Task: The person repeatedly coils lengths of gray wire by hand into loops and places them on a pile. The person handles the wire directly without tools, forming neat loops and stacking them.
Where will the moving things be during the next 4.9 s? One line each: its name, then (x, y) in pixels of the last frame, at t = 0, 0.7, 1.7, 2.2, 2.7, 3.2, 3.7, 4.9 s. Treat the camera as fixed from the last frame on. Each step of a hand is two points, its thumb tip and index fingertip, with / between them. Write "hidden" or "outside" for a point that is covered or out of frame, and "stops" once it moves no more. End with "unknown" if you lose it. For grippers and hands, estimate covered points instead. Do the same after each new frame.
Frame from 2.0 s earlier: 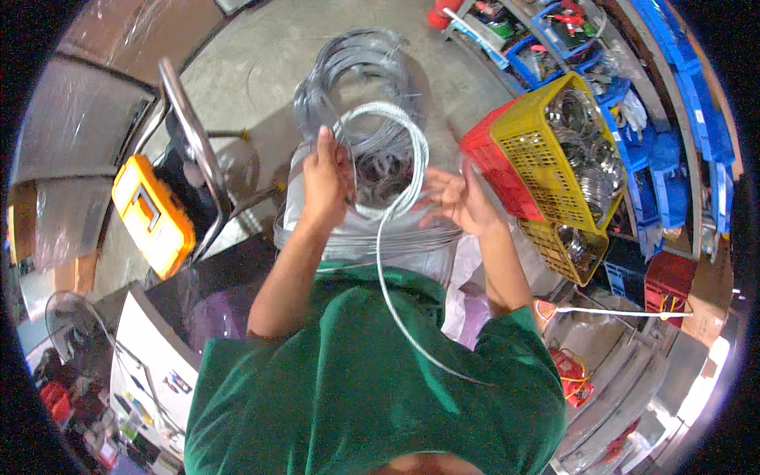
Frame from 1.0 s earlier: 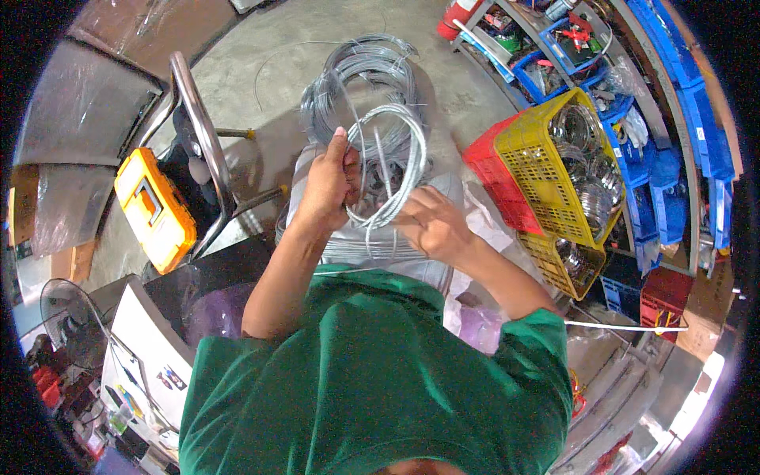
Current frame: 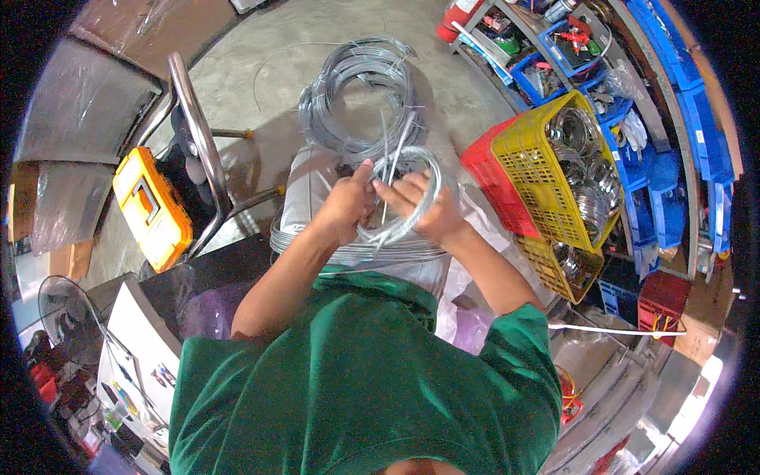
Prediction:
gray wire length: (398, 196) (385, 271) (377, 276) (377, 279) (391, 286) (404, 279) (399, 257) (402, 166)
left hand: (368, 163)/(371, 192) (373, 243)/(375, 267) (370, 245)/(354, 250) (367, 253)/(370, 278) (387, 271)/(373, 297) (391, 255)/(361, 288) (371, 205)/(352, 242) (349, 209)/(345, 208)
right hand: (391, 206)/(375, 191) (401, 246)/(389, 211) (398, 244)/(410, 233) (402, 252)/(400, 238) (409, 283)/(434, 270) (393, 249)/(396, 231) (402, 225)/(392, 236) (419, 149)/(418, 149)

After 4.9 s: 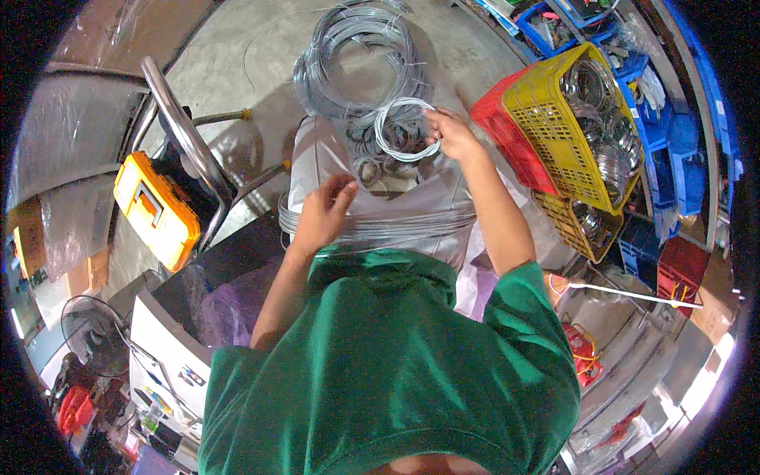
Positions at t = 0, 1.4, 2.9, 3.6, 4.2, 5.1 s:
gray wire length: hidden (413, 202) (377, 172) (423, 142) (372, 46) (361, 98)
left hand: (353, 186)/(349, 183) (392, 207)/(377, 196) (415, 257)/(406, 242) (349, 219)/(347, 272) (410, 126)/(386, 118) (369, 144)/(337, 157)
right hand: (424, 111)/(424, 110) (435, 212)/(438, 204) (399, 193)/(385, 187) (565, 70)/(560, 54) (388, 170)/(392, 164) (531, 106)/(558, 76)

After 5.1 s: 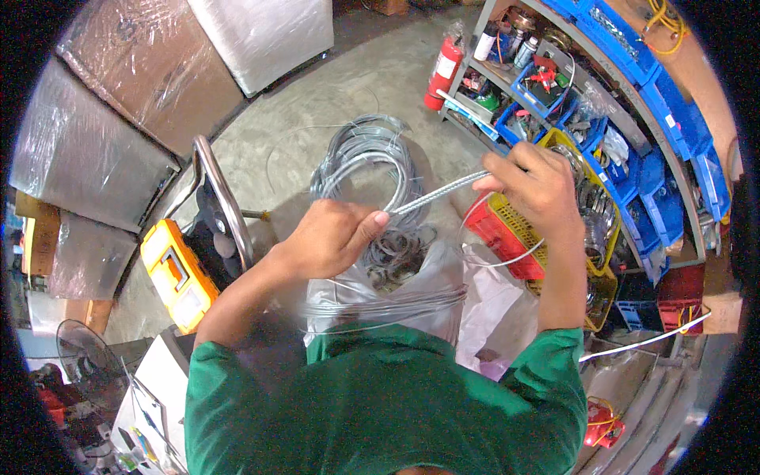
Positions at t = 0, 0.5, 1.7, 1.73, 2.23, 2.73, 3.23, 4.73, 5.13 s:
gray wire length: (380, 196) (383, 221) (380, 167) (380, 167) (411, 191) outside hidden (364, 193) (304, 197)
left hand: (385, 224)/(362, 237) (384, 254)/(359, 260) (294, 143)/(279, 196) (300, 147)/(282, 201) (355, 130)/(323, 187) unknown
right hand: (481, 190)/(492, 166) (491, 206)/(506, 177) (492, 213)/(489, 213) (489, 214)/(491, 209) (440, 178)/(415, 142) (400, 110)/(385, 112) (384, 74)/(375, 71) (460, 245)/(453, 223) (506, 190)/(502, 177)

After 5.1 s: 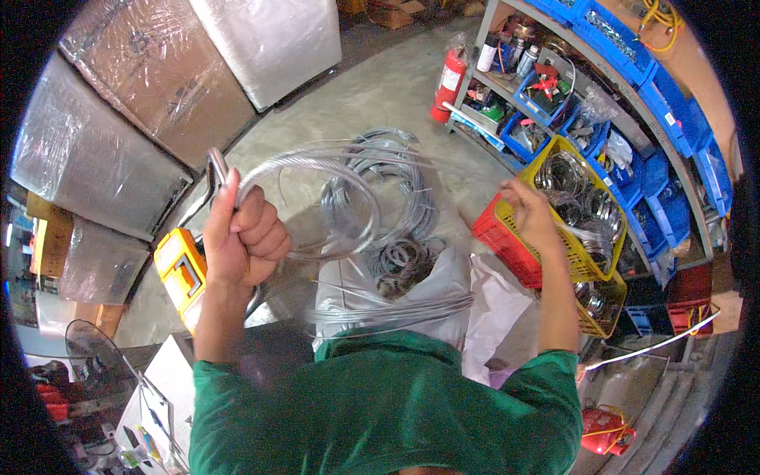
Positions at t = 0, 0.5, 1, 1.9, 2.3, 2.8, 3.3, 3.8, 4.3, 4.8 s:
gray wire length: (311, 204) (396, 217) (394, 210) (287, 151) (392, 194) (382, 197) (397, 228) (325, 183) (355, 171) (396, 209)
left hand: (227, 172)/(234, 228) (336, 193)/(340, 237) (339, 184)/(346, 222) (241, 149)/(259, 179) (332, 177)/(336, 213) (329, 187)/(336, 222) (370, 209)/(384, 238) (278, 172)/(294, 198) (300, 177)/(319, 207) (341, 199)/(357, 232)
right hand: (505, 196)/(501, 184) (498, 142)/(482, 150) (444, 166)/(432, 173) (460, 231)/(464, 236) (482, 196)/(472, 204) (438, 190)/(433, 194) (393, 218)/(386, 218) (437, 259)/(437, 266) (447, 246)/(447, 247) (478, 213)/(458, 206)

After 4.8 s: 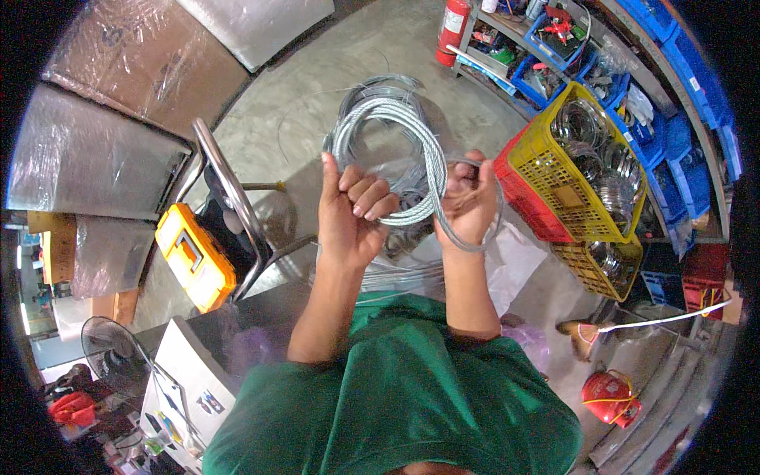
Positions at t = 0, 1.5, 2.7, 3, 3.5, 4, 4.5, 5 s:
gray wire length: (389, 162) (403, 250) (394, 233) (391, 226) (388, 211) (391, 230) (386, 216) (395, 222)
left hand: (323, 155)/(343, 193) (381, 212)/(388, 242) (355, 196)/(364, 230) (354, 191)/(363, 223) (357, 182)/(361, 207) (337, 194)/(336, 229) (331, 190)/(340, 223) (348, 207)/(356, 238)
right hand: (489, 164)/(464, 156) (408, 136)/(406, 150) (426, 181)/(416, 199) (420, 197)/(398, 213) (415, 226)/(416, 221) (454, 201)/(466, 198) (430, 207)/(423, 209) (435, 217)/(425, 214)

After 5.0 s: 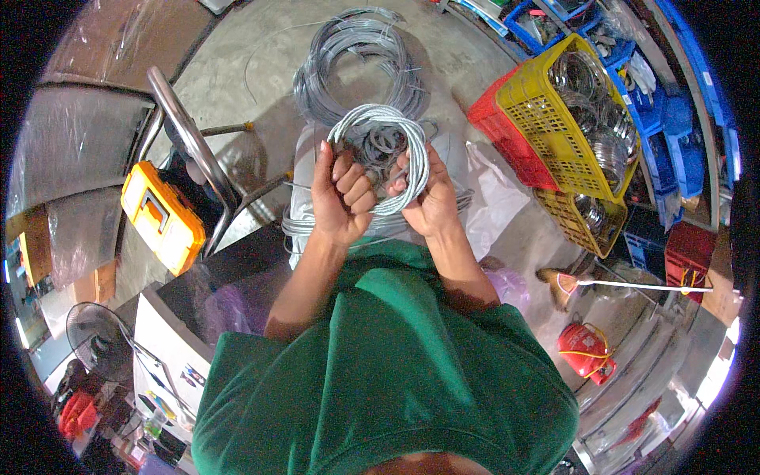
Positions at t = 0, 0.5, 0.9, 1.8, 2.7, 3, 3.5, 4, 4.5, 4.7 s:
gray wire length: (376, 160) (380, 168) (360, 151) (385, 150) hidden hidden hidden hidden hidden hidden
gray wire length: hidden hidden hidden hidden hidden hidden (397, 203) (449, 123) (470, 158) (492, 237)
left hand: (321, 143)/(331, 180) (328, 144)/(336, 184) (303, 137)/(317, 177) (324, 139)/(334, 131) (363, 213)/(357, 208) (367, 211)/(359, 208) (390, 203)/(375, 196) (295, 150)/(274, 146) (292, 145)/(269, 140) (383, 222)/(353, 202)
right hand: (424, 155)/(412, 151) (416, 171)/(409, 169) (417, 169)/(413, 159) (423, 134)/(418, 126) (396, 205)/(394, 194) (399, 212)/(399, 206) (411, 207)/(415, 199) (579, 139)/(583, 128) (633, 217)/(641, 189) (587, 236)/(584, 204)

